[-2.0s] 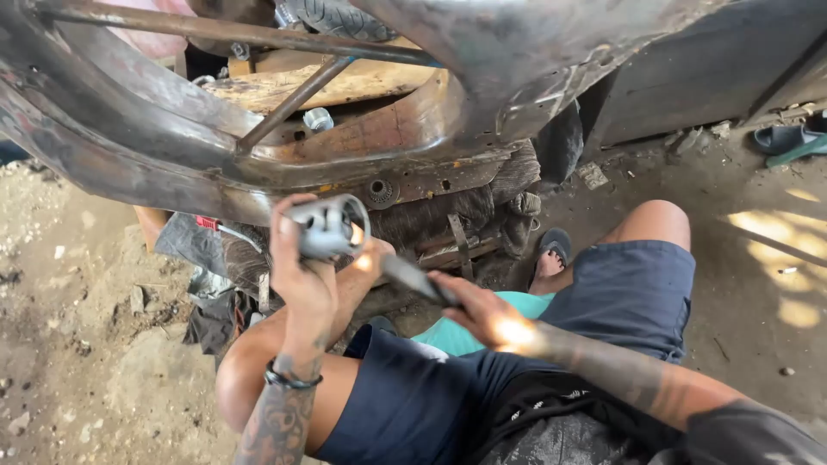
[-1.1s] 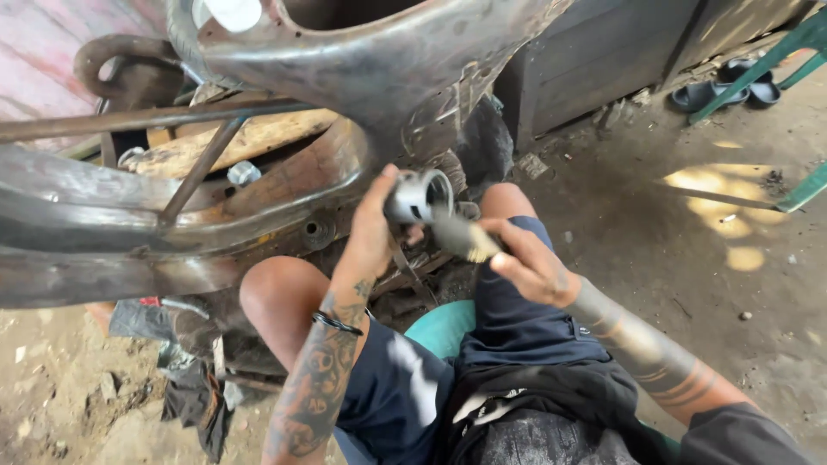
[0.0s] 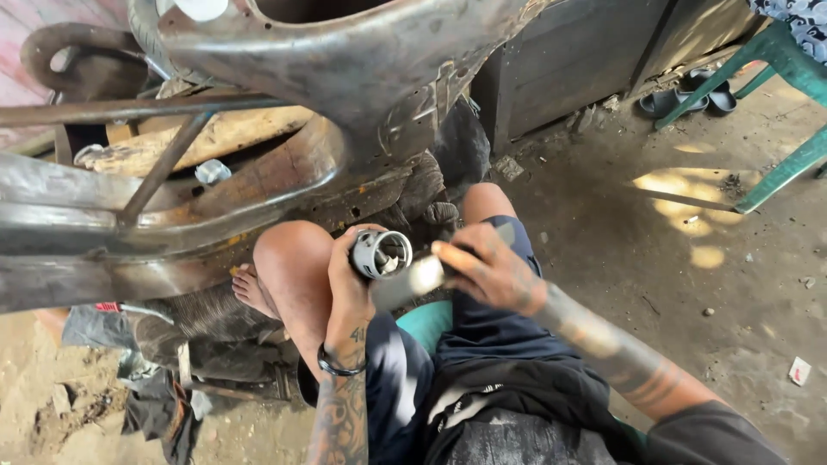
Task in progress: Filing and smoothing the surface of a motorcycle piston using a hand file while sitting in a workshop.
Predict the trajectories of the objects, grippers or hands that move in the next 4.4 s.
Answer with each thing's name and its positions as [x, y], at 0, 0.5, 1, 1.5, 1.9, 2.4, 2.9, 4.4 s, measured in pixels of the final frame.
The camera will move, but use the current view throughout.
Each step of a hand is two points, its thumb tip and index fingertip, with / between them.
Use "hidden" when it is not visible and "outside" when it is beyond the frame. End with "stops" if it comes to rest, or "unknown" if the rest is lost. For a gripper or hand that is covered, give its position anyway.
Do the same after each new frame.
silver motorcycle piston: [381, 253] [373, 266] [371, 267] [376, 265] [375, 274] [412, 315] [469, 334] [456, 363]
flat gray hand file / brush: [424, 275] [432, 233] [451, 221] [413, 285] [417, 288] [474, 244] [533, 308] [543, 285]
left hand: [355, 225]/[378, 228] [345, 245]/[369, 239] [344, 248]/[368, 242] [353, 248]/[375, 244] [355, 254]/[378, 247] [389, 314]/[405, 287] [445, 313]/[463, 320] [432, 335]/[455, 342]
right hand: [446, 284]/[438, 249] [441, 249]/[439, 215] [458, 243]/[461, 209] [428, 289]/[422, 254] [433, 292]/[426, 258] [491, 265]/[483, 238] [555, 325]/[545, 299] [563, 307]/[561, 276]

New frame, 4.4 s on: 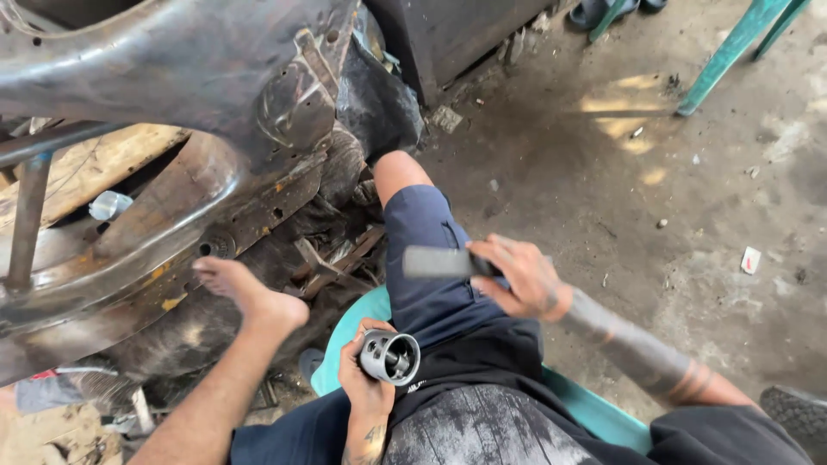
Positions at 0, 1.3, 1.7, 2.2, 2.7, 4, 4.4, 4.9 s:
silver motorcycle piston: [389, 357] [380, 351] [372, 357] [391, 345] [382, 348] [392, 352] [390, 352] [357, 358]
flat gray hand file / brush: [452, 262] [403, 374] [398, 360] [419, 309] [418, 309] [413, 339] [421, 280] [400, 352]
left hand: [359, 335]/[385, 335] [353, 337]/[376, 336] [349, 336]/[377, 337] [362, 323]/[378, 320] [355, 328]/[368, 319] [364, 331]/[388, 327] [357, 336]/[384, 328] [328, 347]/[353, 341]
right hand: [475, 281]/[470, 248] [421, 384]/[413, 352] [416, 370]/[403, 334] [441, 320]/[433, 293] [444, 324]/[440, 289] [431, 349]/[429, 321] [440, 296]/[439, 267] [425, 365]/[414, 330]

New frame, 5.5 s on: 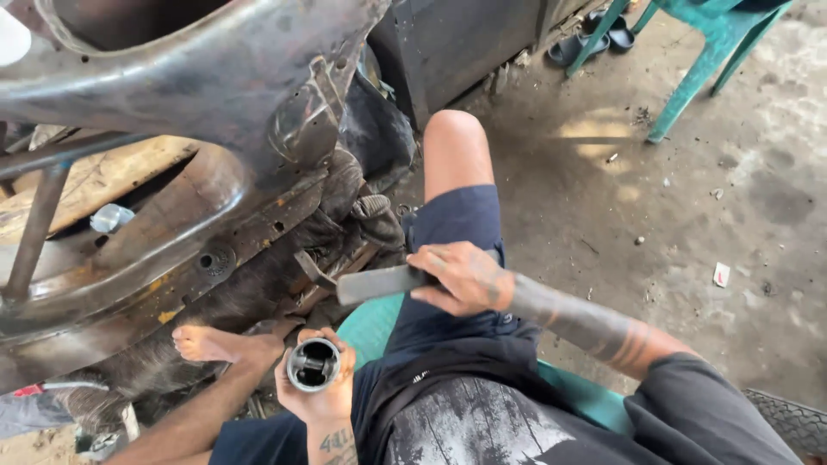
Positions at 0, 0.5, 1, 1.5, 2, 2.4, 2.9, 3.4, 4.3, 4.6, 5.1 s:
silver motorcycle piston: [314, 364] [318, 354] [359, 356] [364, 351] [377, 355] [386, 364] [386, 353] [392, 354] [386, 349] [383, 352] [370, 350]
flat gray hand file / brush: [388, 280] [360, 324] [385, 369] [389, 305] [412, 340] [420, 373] [434, 325] [445, 308] [428, 332] [417, 364] [384, 283]
left hand: [288, 349]/[317, 342] [297, 343]/[323, 331] [320, 354]/[350, 338] [331, 343]/[356, 331] [352, 367]/[377, 330] [368, 388]/[376, 342] [383, 380]/[379, 329] [390, 379]/[381, 332] [385, 375]/[376, 330] [373, 379]/[374, 330] [353, 376]/[354, 327]
right hand: [415, 294]/[411, 261] [390, 333]/[384, 302] [403, 374]/[392, 349] [410, 322]/[409, 289] [438, 350]/[420, 313] [443, 374]/[420, 348] [452, 329]/[435, 303] [465, 314]/[449, 283] [448, 339]/[430, 313] [438, 360]/[414, 332] [403, 306]/[387, 273]

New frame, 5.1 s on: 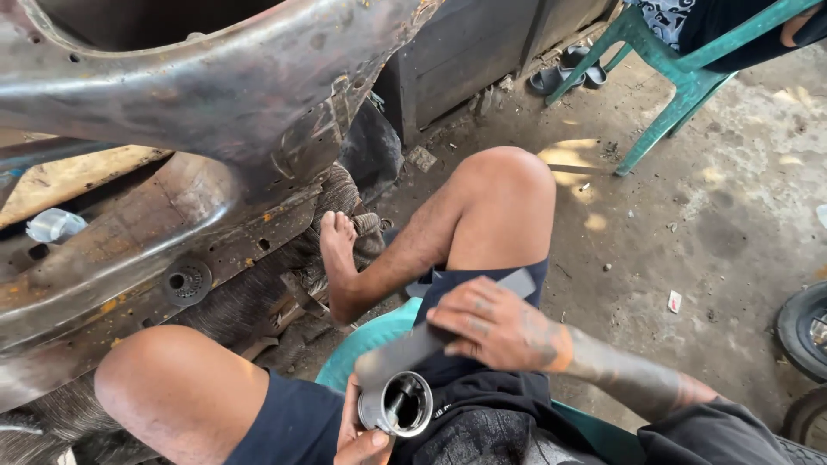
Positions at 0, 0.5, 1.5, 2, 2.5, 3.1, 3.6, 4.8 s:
silver motorcycle piston: [395, 404] [361, 397] [291, 428] [273, 437] [266, 406] [265, 372] [266, 369] [273, 374]
flat gray hand file / brush: [426, 338] [463, 298] [360, 381] [335, 390] [299, 372] [282, 356] [284, 354] [290, 361]
left hand: [382, 436]/[374, 376] [343, 429]/[342, 377] unknown
right hand: [448, 365]/[429, 327] [499, 312]/[472, 278] [408, 412]/[374, 369] [375, 418]/[345, 377] [334, 382]/[313, 363] [303, 359]/[293, 351] [304, 358]/[294, 349] [312, 369]/[302, 352]

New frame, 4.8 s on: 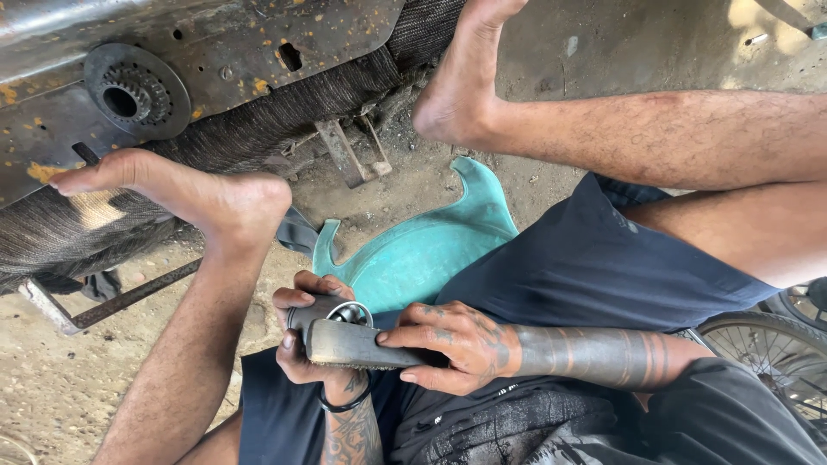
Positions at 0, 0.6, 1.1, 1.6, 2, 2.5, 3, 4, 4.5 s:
silver motorcycle piston: [329, 322] [329, 323] [330, 378] outside outside [200, 456] outside [423, 386] [418, 351]
flat gray hand file / brush: [368, 346] [370, 349] outside [472, 462] [491, 200] [433, 208] [425, 217] outside [523, 416]
teal plastic chair: [416, 258] [416, 258] [416, 258] [416, 258] [416, 258] [415, 270] [425, 314] [452, 363] [452, 363]
left hand: [67, 192]/[53, 183] [59, 197]/[83, 196] [144, 239]/[128, 229] outside outside outside/[142, 454] outside/[76, 451] [401, 373]/[420, 376] [399, 335]/[423, 341]
right hand: [404, 372]/[385, 334] [405, 375]/[386, 338] outside outside/[494, 434] [495, 168]/[467, 170] [429, 218]/[446, 206] [424, 236]/[439, 223] outside/[494, 446] [502, 426]/[482, 422]

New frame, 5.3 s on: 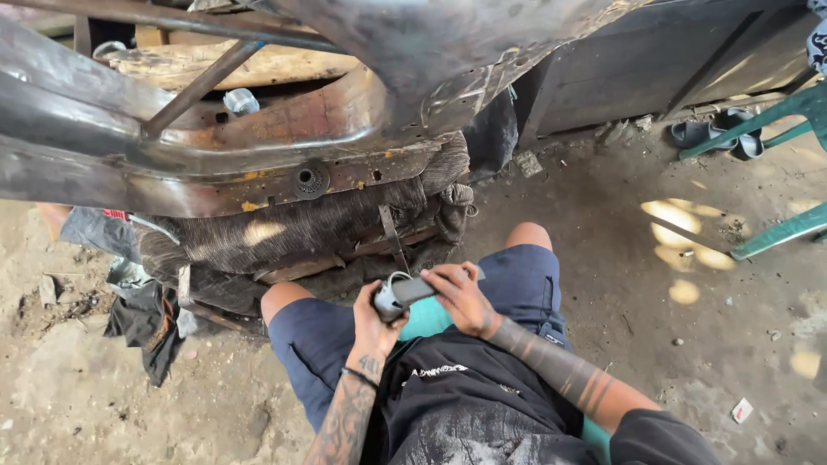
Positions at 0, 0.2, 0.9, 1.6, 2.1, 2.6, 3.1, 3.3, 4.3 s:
flat gray hand file / brush: [429, 285] [443, 270] [432, 269] [422, 286] [431, 268] [421, 275] [418, 275] [419, 281] [404, 284]
left hand: [381, 284]/[392, 292] [380, 282]/[389, 290] [385, 286]/[395, 297] [376, 281]/[386, 290] [371, 281]/[380, 289] stops
right hand: [439, 293]/[424, 270] [440, 284]/[429, 260] [427, 283]/[417, 261] [427, 295]/[411, 271] [431, 282]/[417, 260] [424, 289]/[407, 268] [421, 292]/[407, 270] [422, 289]/[407, 268] [421, 295]/[407, 275]

